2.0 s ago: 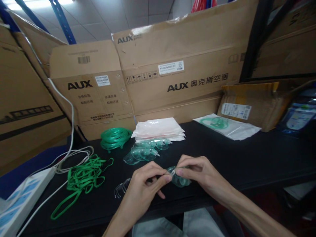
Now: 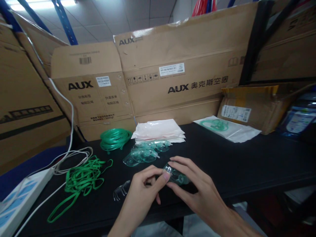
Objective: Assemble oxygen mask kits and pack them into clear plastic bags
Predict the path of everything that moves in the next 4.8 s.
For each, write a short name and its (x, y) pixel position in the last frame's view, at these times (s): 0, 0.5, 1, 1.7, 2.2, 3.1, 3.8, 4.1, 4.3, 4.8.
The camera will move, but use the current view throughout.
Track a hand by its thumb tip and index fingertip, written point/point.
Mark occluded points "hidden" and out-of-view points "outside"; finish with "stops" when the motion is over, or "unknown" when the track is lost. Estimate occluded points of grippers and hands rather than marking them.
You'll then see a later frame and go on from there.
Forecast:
clear green oxygen mask: (177, 176) (176, 180) (176, 183) (176, 192) (173, 190) (169, 182) (167, 184) (169, 183) (168, 184) (166, 186)
metal nose clip: (168, 170) (169, 173) (173, 181) (174, 192) (173, 189) (170, 177) hidden hidden hidden hidden
left hand: (169, 174)/(170, 180) (170, 176)/(171, 181) (165, 175)/(166, 170) (165, 179)/(166, 185) (166, 181)/(166, 186) (166, 177)/(169, 175) (167, 180)/(173, 176) (163, 176)/(167, 169) (119, 163)/(122, 163) (72, 164)/(70, 170)
right hand: (173, 182)/(168, 167) (169, 187)/(168, 173) (171, 197)/(169, 177) (171, 208)/(170, 195) (172, 204)/(169, 196) (177, 188)/(164, 171) (177, 180)/(164, 172) (173, 175)/(165, 172) unknown

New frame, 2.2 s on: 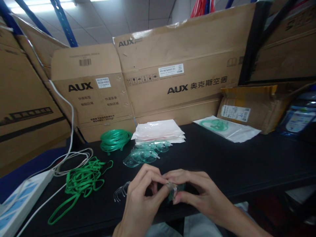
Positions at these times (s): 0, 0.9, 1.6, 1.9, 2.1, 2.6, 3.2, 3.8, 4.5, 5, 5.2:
clear green oxygen mask: (173, 191) (169, 182) (168, 184) (170, 184) (169, 185) (166, 186) (169, 180) (188, 158) (186, 156) (183, 162) (182, 162)
metal nose clip: (174, 190) (171, 178) hidden hidden hidden hidden hidden hidden hidden hidden hidden
green elastic strap: hidden hidden hidden hidden hidden (78, 169) (78, 114) (158, 182) (166, 195) (166, 189) (165, 188)
left hand: (166, 181)/(167, 187) (166, 178)/(169, 176) (167, 180)/(173, 177) (164, 176)/(167, 170) (120, 164)/(123, 164) (72, 166)/(71, 172) (52, 81)/(54, 83) (165, 162)/(166, 162) (168, 173)/(168, 175) (175, 159)/(178, 161) (174, 158)/(178, 158)
right hand: (173, 205)/(170, 197) (178, 188)/(164, 171) (177, 181)/(164, 172) (173, 176)/(165, 173) unknown

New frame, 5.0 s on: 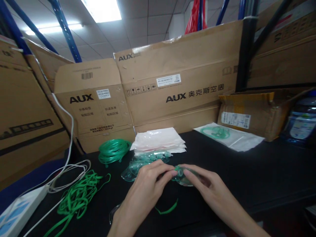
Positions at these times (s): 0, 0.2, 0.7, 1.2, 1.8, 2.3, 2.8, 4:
clear green oxygen mask: (184, 176) (183, 176) (182, 178) (181, 178) (187, 189) (177, 191) (173, 179) (174, 183)
green elastic strap: (165, 209) (165, 208) (165, 209) (167, 203) (170, 200) (172, 184) (169, 190) (166, 194)
left hand: (175, 173)/(179, 175) (173, 172)/(178, 172) (169, 176)/(173, 180) (166, 181)/(169, 184) (178, 182)/(181, 185) (183, 191)/(182, 181) (173, 183)/(174, 175) (172, 176)/(175, 172)
right hand: (182, 172)/(176, 168) (183, 172)/(175, 169) (182, 174)/(175, 170) (183, 184)/(171, 174) (181, 177)/(182, 183) (182, 181)/(181, 188) (182, 178)/(185, 181) (182, 189)/(175, 165)

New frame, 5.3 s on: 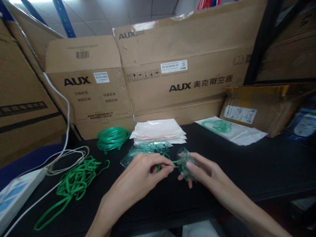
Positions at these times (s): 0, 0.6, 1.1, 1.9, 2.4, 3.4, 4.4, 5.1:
clear green oxygen mask: (187, 165) (185, 167) (184, 169) (183, 178) (180, 180) (168, 168) (191, 162) (198, 163)
green elastic strap: (171, 163) (175, 167) (174, 169) (172, 177) (174, 179) (173, 165) (163, 157) (174, 176)
left hand: (171, 168)/(175, 170) (177, 172)/(180, 179) (177, 173)/(181, 172) (178, 180)/(181, 172) (181, 181)/(180, 173) (171, 171)/(171, 165) (132, 162)/(132, 155) (113, 142)/(114, 145)
right hand: (183, 162)/(178, 164) (182, 166)/(176, 165) (180, 173)/(176, 172) (181, 175)/(182, 173) (182, 174)/(184, 178) (191, 163)/(189, 159) (188, 188)/(185, 148) (198, 157)/(187, 152)

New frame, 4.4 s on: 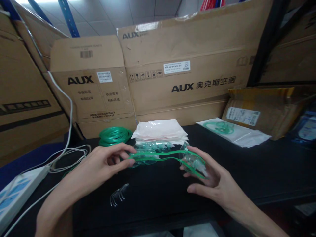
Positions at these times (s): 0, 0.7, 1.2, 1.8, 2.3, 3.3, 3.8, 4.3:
clear green oxygen mask: (194, 163) (201, 164) (198, 173) (195, 176) (195, 177) (194, 178) (198, 176) (292, 162)
green elastic strap: (165, 157) (176, 176) (176, 185) (174, 188) (174, 188) (173, 190) (173, 182) (271, 183)
coiled green oxygen tube: (115, 134) (115, 134) (116, 135) (114, 132) (115, 128) (110, 125) (90, 106) (179, 157)
left hand: (135, 161)/(134, 155) (115, 141)/(117, 144) (120, 137)/(118, 135) (109, 124)/(107, 125) (108, 122)/(108, 126) (102, 120)/(101, 127) (99, 105)/(103, 112) (185, 186)/(183, 188)
right hand: (190, 189)/(188, 149) (201, 158)/(189, 153) (191, 166)/(182, 169) (189, 167)/(180, 170) (187, 170)/(180, 171) (185, 172)/(180, 173) (191, 169)/(188, 171) (266, 145)/(255, 141)

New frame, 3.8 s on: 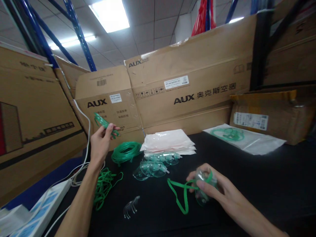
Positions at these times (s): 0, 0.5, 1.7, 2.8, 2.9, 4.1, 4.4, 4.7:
clear green oxygen mask: (204, 186) (294, 170) (218, 188) (213, 193) (212, 194) outside outside (228, 207)
green elastic strap: (181, 192) (278, 193) outside (277, 220) (277, 222) hidden hidden outside
coiled green oxygen tube: (106, 125) (186, 168) (197, 204) (203, 214) (203, 214) (187, 212) (182, 203) (180, 200)
left hand: (113, 124)/(116, 128) (193, 197)/(192, 200) (179, 195)/(178, 174) (189, 178)/(189, 177) (191, 180)/(189, 180) (179, 181)/(196, 178) (195, 185)/(203, 180) (201, 189)/(204, 185)
right hand: (196, 179)/(195, 181) (264, 153)/(257, 149) (222, 194)/(204, 177) (214, 193)/(202, 183) (215, 194)/(201, 184) (225, 231)/(204, 216) (216, 234)/(195, 222) (207, 204)/(199, 194)

